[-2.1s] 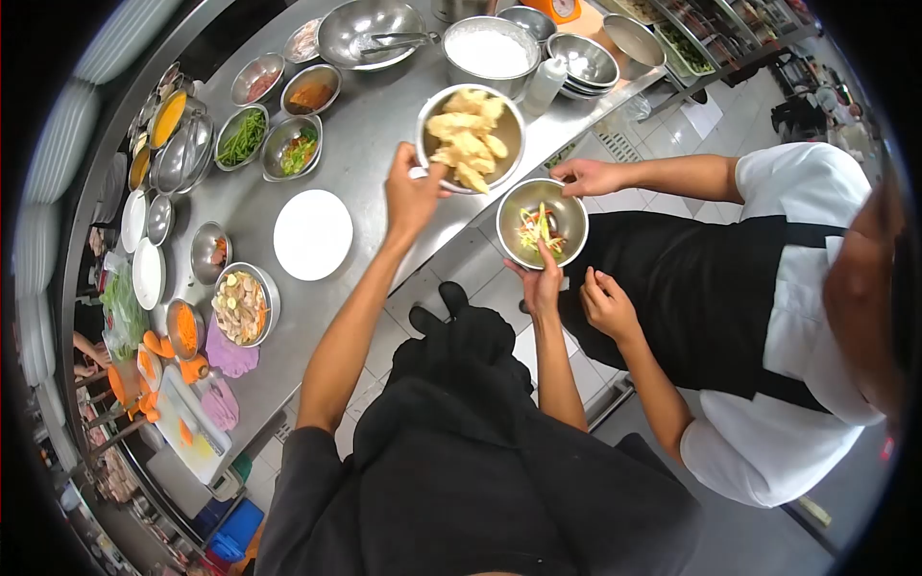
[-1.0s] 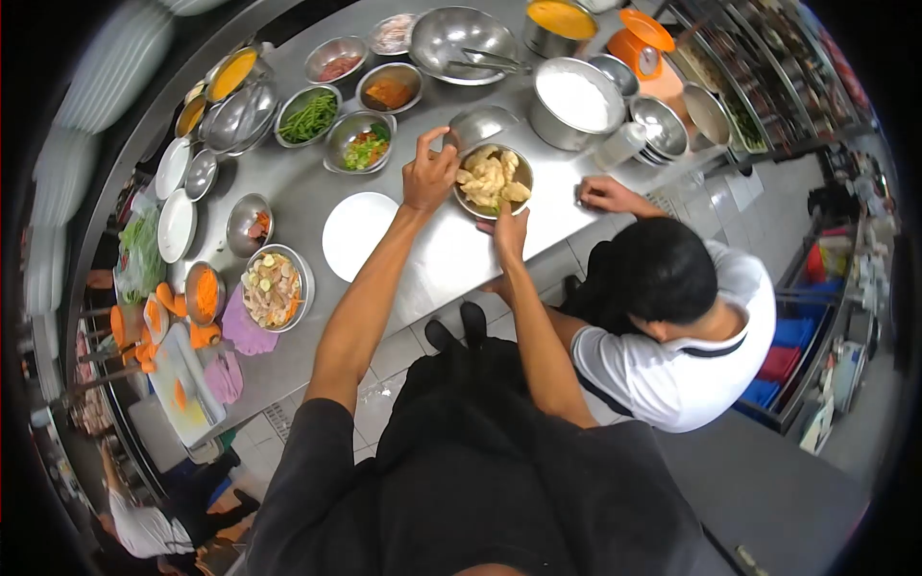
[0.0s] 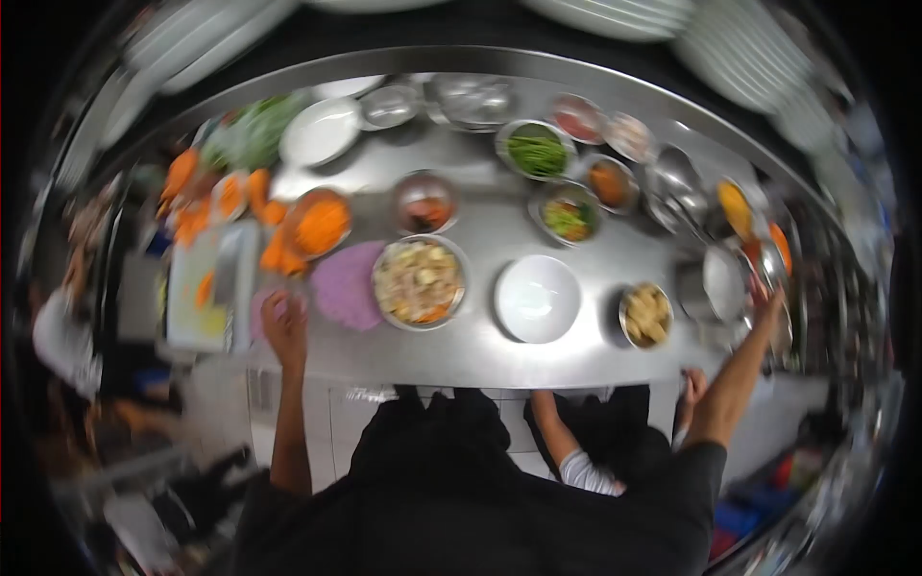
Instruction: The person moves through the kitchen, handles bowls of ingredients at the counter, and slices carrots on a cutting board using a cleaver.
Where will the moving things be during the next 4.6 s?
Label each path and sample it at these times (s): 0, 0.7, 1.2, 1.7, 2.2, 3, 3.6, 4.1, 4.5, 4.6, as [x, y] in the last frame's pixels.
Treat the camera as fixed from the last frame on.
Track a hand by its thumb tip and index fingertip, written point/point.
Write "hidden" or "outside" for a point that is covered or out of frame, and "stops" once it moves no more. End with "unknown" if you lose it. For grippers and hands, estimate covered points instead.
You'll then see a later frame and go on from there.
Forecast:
small empty steel bowl: [389, 105] [390, 109] [318, 199] [367, 432] [381, 362] hidden hidden hidden hidden hidden
left hand: [298, 300]/[287, 292] [298, 418]/[286, 415] [270, 424]/[262, 420] [253, 447]/[252, 444] [231, 452]/[229, 450] [265, 351]/[263, 337] [271, 331]/[268, 309] [276, 335]/[273, 311] [288, 324]/[289, 312] [292, 320]/[291, 306]
right hand: [769, 272]/[762, 268] [396, 144]/[393, 120] [326, 222]/[335, 212] [378, 429]/[389, 430] [366, 357]/[379, 356] [384, 342]/[393, 343] [412, 329]/[421, 328] [417, 331]/[423, 328] [325, 368]/[325, 362] [334, 320]/[343, 306]

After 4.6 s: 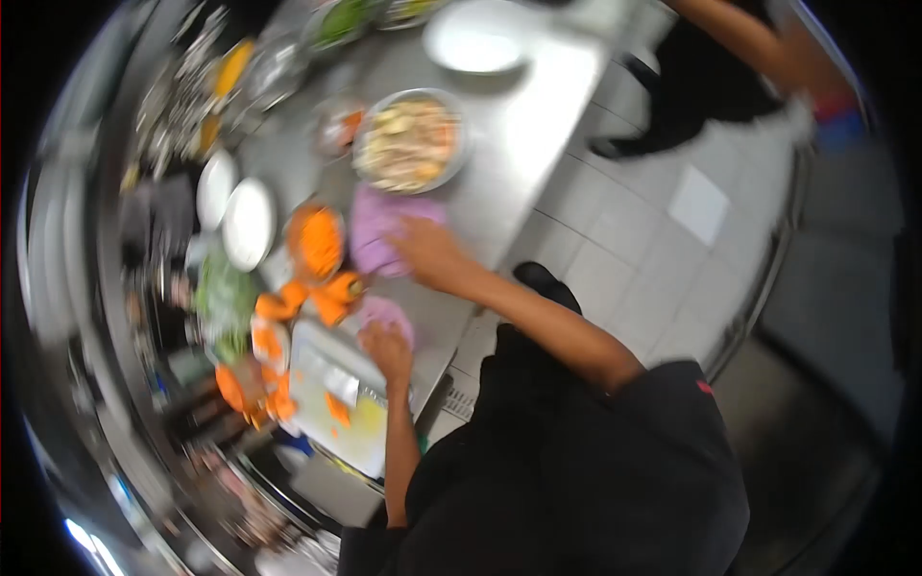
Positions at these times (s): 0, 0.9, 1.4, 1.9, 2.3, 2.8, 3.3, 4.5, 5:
small empty steel bowl: hidden hidden hidden hidden hidden [508, 214] [502, 139] hidden hidden
tall steel pot: hidden [532, 170] [532, 170] [532, 170] [532, 170] [532, 170] [532, 170] [572, 305] [636, 324]
large purple cloth: [389, 230] [400, 262] [376, 262] stops
left hand: [396, 321]/[383, 315] [380, 309]/[371, 310] [381, 316]/[367, 311] [370, 323]/[351, 316] [375, 321]/[355, 318] [371, 322]/[356, 321] [374, 321]/[355, 315] [469, 279]/[470, 277] [473, 290]/[470, 294]
right hand: [405, 262]/[390, 240] [480, 296]/[482, 289] [460, 171]/[459, 157] [444, 165]/[444, 153] [453, 173]/[453, 175] [500, 227]/[513, 232] [503, 158]/[503, 148] [585, 340]/[592, 323] [646, 363]/[664, 348]

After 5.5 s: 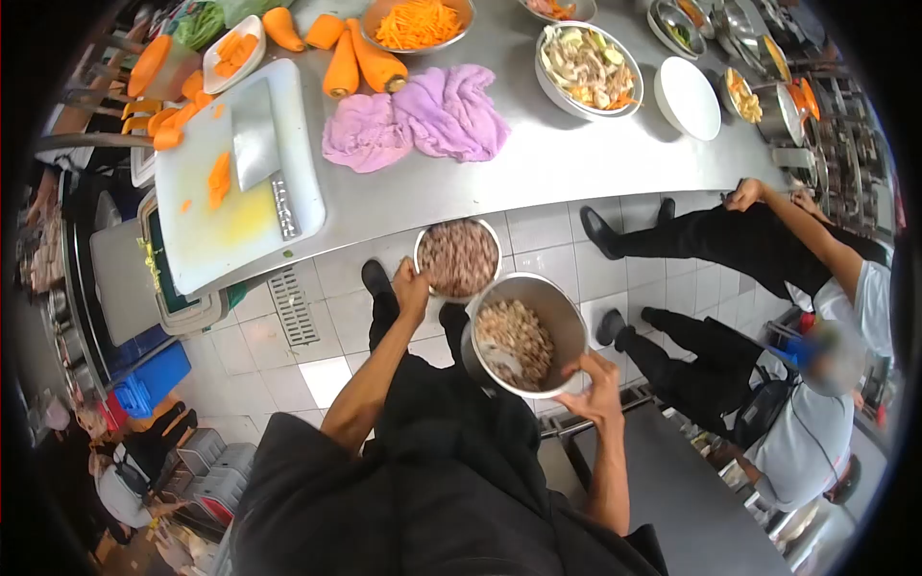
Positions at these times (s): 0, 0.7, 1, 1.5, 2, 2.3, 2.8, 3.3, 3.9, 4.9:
tall steel pot: [526, 334] [519, 175] [472, 186] [439, 188] [427, 131] [447, 151] [446, 154] [518, 103] [606, 364] [553, 373]
steel pot full of chopped meat: [458, 258] [453, 153] [449, 156] [449, 156] [449, 156] [449, 156] [449, 156] [449, 156] [468, 263] hidden
left hand: [427, 270]/[416, 274] [415, 170]/[400, 170] [465, 172]/[401, 113] [478, 178]/[387, 108] [439, 182]/[382, 135] [533, 160]/[524, 124] [549, 142]/[544, 113] [468, 185]/[456, 154] [423, 286]/[412, 279] [455, 221]/[456, 220]
right hand: [544, 388]/[570, 369] [525, 231]/[536, 129] [446, 219]/[430, 133] [433, 219]/[410, 127] [534, 176]/[491, 85] [542, 214]/[511, 127] [527, 203]/[487, 132] [594, 170]/[568, 93] [594, 376]/[615, 384] [538, 393]/[563, 386]

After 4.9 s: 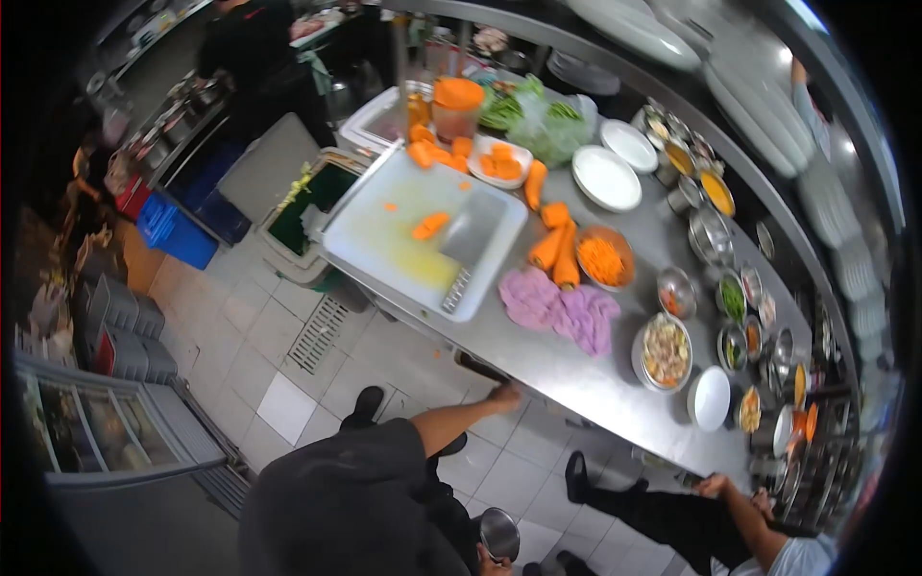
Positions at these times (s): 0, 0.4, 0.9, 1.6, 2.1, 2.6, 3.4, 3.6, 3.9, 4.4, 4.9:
tall steel pot: [497, 536] [375, 387] [223, 288] [253, 155] [308, 112] [332, 82] [332, 31] [334, 29] [335, 27] [340, 26] [351, 8]
left hand: [515, 392]/[514, 392] [330, 369]/[334, 371] [219, 303]/[215, 305] [236, 161]/[228, 157] [295, 110]/[290, 107] [319, 79]/[313, 81] [324, 29]/[320, 31] [327, 26]/[322, 29] [327, 24]/[322, 27] [329, 23]/[325, 26] [338, 8]/[346, 14]
right hand: [476, 542]/[495, 551] [369, 415]/[406, 415] [218, 311]/[234, 286] outside outside outside outside outside outside outside outside

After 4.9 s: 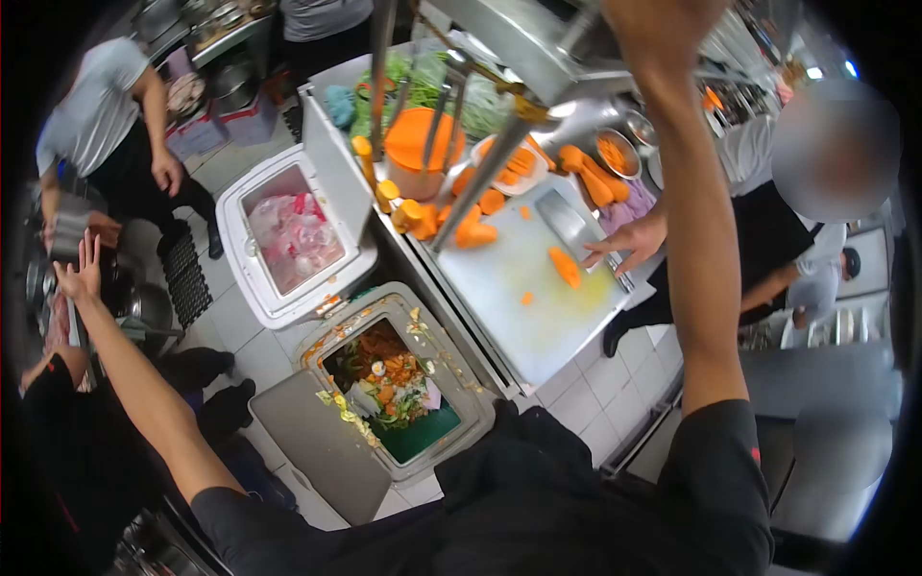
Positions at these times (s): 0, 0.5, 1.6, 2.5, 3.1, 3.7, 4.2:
steel cleaver: [571, 226] [571, 226] [583, 242] [609, 269] [600, 274] [595, 273] hidden
angled carrot piece: [563, 266] [563, 266] [616, 277] [584, 280] [576, 280] stops
left hand: [66, 252]/[78, 244] [398, 324]/[390, 312] [618, 291]/[595, 274] [578, 278]/[569, 282] [576, 277]/[562, 281] [571, 276]/[555, 286] [571, 275]/[554, 287]

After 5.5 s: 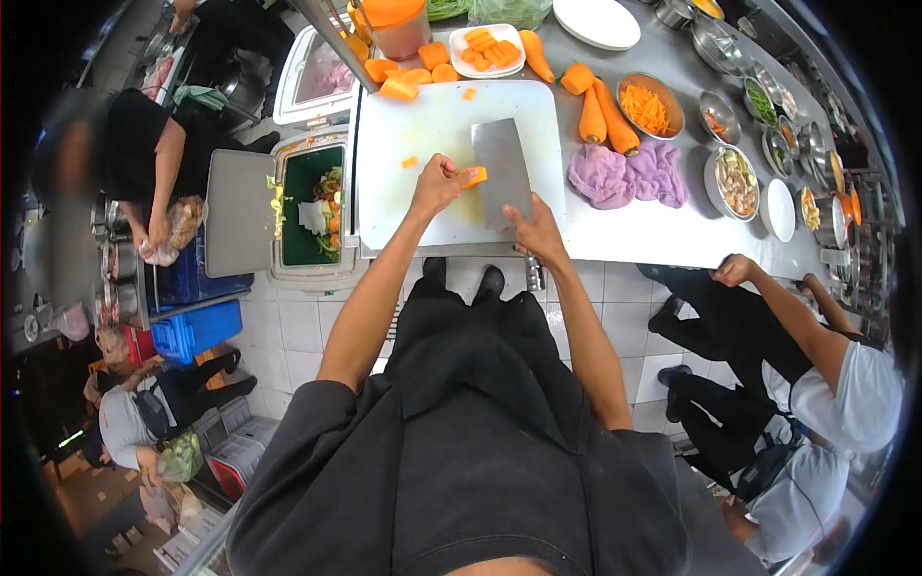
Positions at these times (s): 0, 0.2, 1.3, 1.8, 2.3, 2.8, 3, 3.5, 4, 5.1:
steel cleaver: [501, 177] [505, 181] [504, 182] [502, 180] [537, 167] [517, 187] [532, 186] [568, 197] hidden [502, 200]
left hand: [476, 167]/[452, 168] [477, 168]/[452, 168] [472, 170]/[455, 174] [473, 169]/[459, 175] [471, 167]/[457, 175] [472, 171]/[459, 172] [477, 185]/[469, 170] [460, 183]/[464, 182] [462, 184]/[457, 176] [462, 195]/[454, 176]
right hand: [504, 205]/[510, 197] [504, 206]/[509, 200] [508, 213]/[518, 205] [501, 211]/[511, 203] [531, 197]/[537, 195] [517, 218]/[526, 213] [531, 218]/[539, 214] [562, 226]/[570, 224] unknown

